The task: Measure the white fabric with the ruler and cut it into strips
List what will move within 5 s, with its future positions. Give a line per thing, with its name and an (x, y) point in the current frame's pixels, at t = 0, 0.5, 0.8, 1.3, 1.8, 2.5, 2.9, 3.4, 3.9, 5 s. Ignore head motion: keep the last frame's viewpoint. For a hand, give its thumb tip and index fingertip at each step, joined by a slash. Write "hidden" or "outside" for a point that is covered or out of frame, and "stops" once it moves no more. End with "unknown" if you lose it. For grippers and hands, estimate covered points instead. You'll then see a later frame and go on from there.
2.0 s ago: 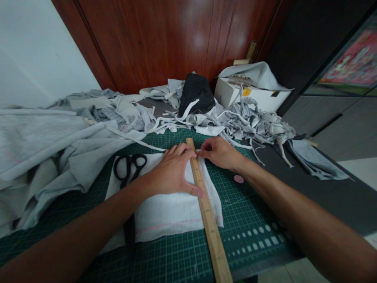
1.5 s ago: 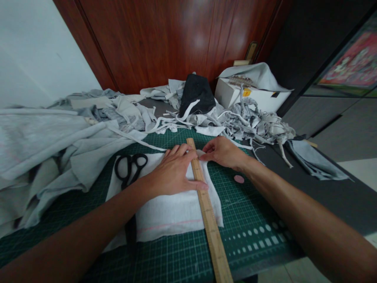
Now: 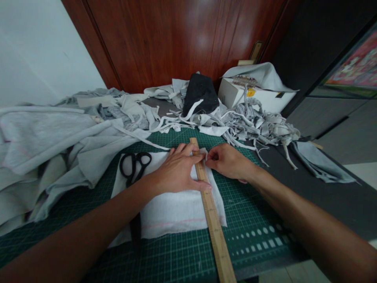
left hand: (211, 190)/(205, 161) (211, 190)/(207, 159) (210, 190)/(207, 158) (211, 190)/(208, 158) (210, 191)/(207, 158) (211, 191)/(208, 157) (210, 190)/(208, 159) (209, 191)/(202, 157) (211, 198)/(204, 157) (214, 216)/(207, 155)
right hand: (208, 162)/(210, 167) (203, 168)/(203, 160) (204, 174)/(206, 170) (207, 172)/(211, 168) (211, 184)/(209, 178) (213, 185)/(209, 165) (214, 186)/(204, 179) (215, 192)/(196, 160) (217, 194)/(198, 157) (222, 215)/(198, 156)

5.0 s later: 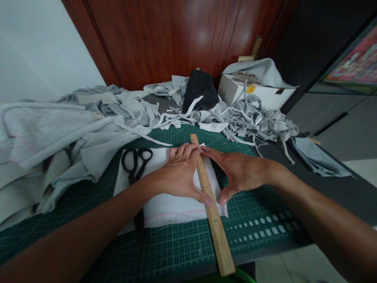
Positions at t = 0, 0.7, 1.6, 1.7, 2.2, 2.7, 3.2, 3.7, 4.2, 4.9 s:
pink tailor's chalk: hidden hidden hidden hidden (241, 172) (205, 142) (201, 146) (200, 148) (200, 147) (203, 152)
left hand: (213, 207)/(207, 151) (217, 204)/(206, 152) (216, 205)/(204, 154) (216, 205)/(204, 154) (215, 201)/(203, 153) (215, 199)/(205, 153) (215, 200)/(203, 153) (216, 202)/(203, 157) stops
right hand: (221, 207)/(198, 151) (220, 208)/(199, 151) (222, 205)/(200, 153) (225, 181)/(210, 152) (238, 174)/(243, 175) (204, 142)/(204, 143) (204, 147)/(202, 146) (203, 148)/(202, 148) (205, 146)/(201, 147) (204, 152)/(204, 154)

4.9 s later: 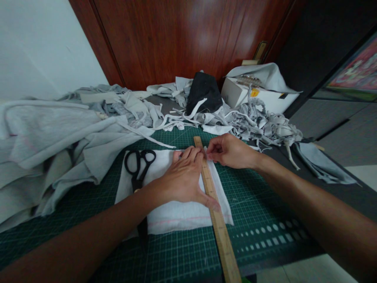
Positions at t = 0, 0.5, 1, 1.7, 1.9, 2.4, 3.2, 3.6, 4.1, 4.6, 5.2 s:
pink tailor's chalk: (207, 155) (206, 153) (207, 154) (212, 170) (214, 164) (214, 170) (221, 202) (226, 207) (223, 202) (229, 208) (229, 214)
right hand: (208, 155)/(209, 157) (209, 153)/(207, 155) (210, 154)/(208, 155) (215, 173)/(214, 176) (215, 166)/(214, 169) (215, 170)/(215, 174) (224, 203)/(228, 215) (227, 207)/(228, 216) (224, 201)/(224, 207) (231, 210)/(234, 219) (231, 214)/(235, 225)

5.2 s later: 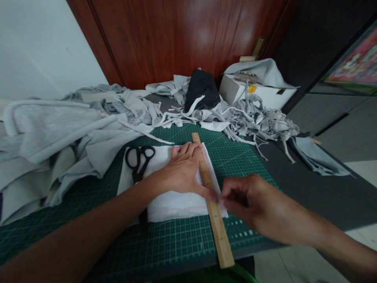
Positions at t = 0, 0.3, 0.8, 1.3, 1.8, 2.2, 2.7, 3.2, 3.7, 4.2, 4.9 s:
wooden ruler: (210, 195) (210, 195) (210, 195) (209, 196) (208, 194) (233, 173) (208, 182) (245, 202) (248, 168) (238, 162) (241, 168)
white fabric piece: (173, 193) (173, 193) (173, 193) (173, 193) (173, 193) (173, 193) (171, 189) (183, 207) (201, 211) (181, 187) (172, 170)
black scissors: (138, 176) (138, 176) (138, 176) (138, 176) (139, 188) (138, 193) (123, 176) (115, 161) (107, 157) stops
pink tailor's chalk: (223, 203) (212, 164) (203, 145) (215, 145) (226, 144) stops
left hand: (216, 197)/(205, 150) (216, 196)/(205, 156) (218, 199)/(205, 154) (213, 195)/(206, 156) (161, 189)/(162, 175) (142, 191)/(151, 167) (137, 183)/(149, 161) (120, 164)/(137, 149) (160, 176)/(152, 172) (155, 148)/(158, 150) (191, 199)/(191, 200)
right hand: (225, 204)/(229, 213) (213, 164)/(213, 166) (206, 144)/(204, 145) (204, 162)/(210, 167) (199, 171)/(208, 175) (214, 152)/(213, 160) (202, 188)/(202, 190) (224, 200)/(226, 205) (234, 175)/(242, 183) (225, 174)/(228, 171) (216, 178)/(223, 176)

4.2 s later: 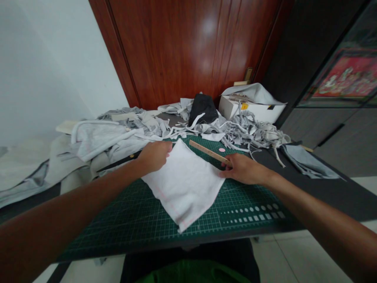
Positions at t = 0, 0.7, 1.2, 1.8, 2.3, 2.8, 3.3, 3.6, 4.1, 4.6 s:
wooden ruler: (232, 164) (231, 166) (231, 174) (230, 177) (233, 184) (234, 190) (235, 197) (236, 198) (236, 204) (239, 171)
white fabric piece: (184, 182) (176, 165) (178, 170) (179, 169) (180, 170) (184, 170) stops
left hand: (165, 153)/(167, 155) (191, 192)/(191, 192) (191, 183)/(192, 188) (194, 181)/(191, 188) (199, 179)/(193, 185) (203, 181)/(210, 175) (204, 181)/(212, 172) (204, 181)/(211, 171) (217, 186)/(212, 172) (221, 192)/(215, 168)
right hand: (220, 175)/(224, 173) (211, 175)/(217, 174) (211, 179)/(220, 175) (209, 180)/(217, 181) (209, 185)/(219, 187) (214, 202)/(222, 194) (211, 196)/(218, 195) (213, 199)/(215, 183) (216, 204)/(217, 182) (215, 153)/(222, 157)

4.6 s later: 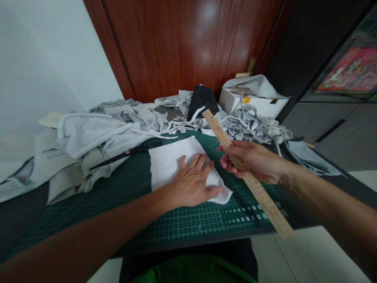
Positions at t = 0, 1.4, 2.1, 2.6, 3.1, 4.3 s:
wooden ruler: (243, 169) (210, 183) (210, 184) (200, 186) (202, 189) (192, 187)
white fabric piece: (184, 169) (179, 171) (179, 171) (179, 171) (179, 171) (179, 178)
left hand: (222, 190)/(215, 164) (218, 203)/(205, 159) (214, 210)/(204, 160) (189, 175)/(201, 165) (204, 183)/(205, 166) (197, 149)/(196, 146)
right hand: (218, 149)/(225, 154) (198, 161)/(196, 165) (198, 158)/(204, 166) (197, 160)/(204, 169) (208, 183)/(207, 180) (214, 203)/(195, 176)

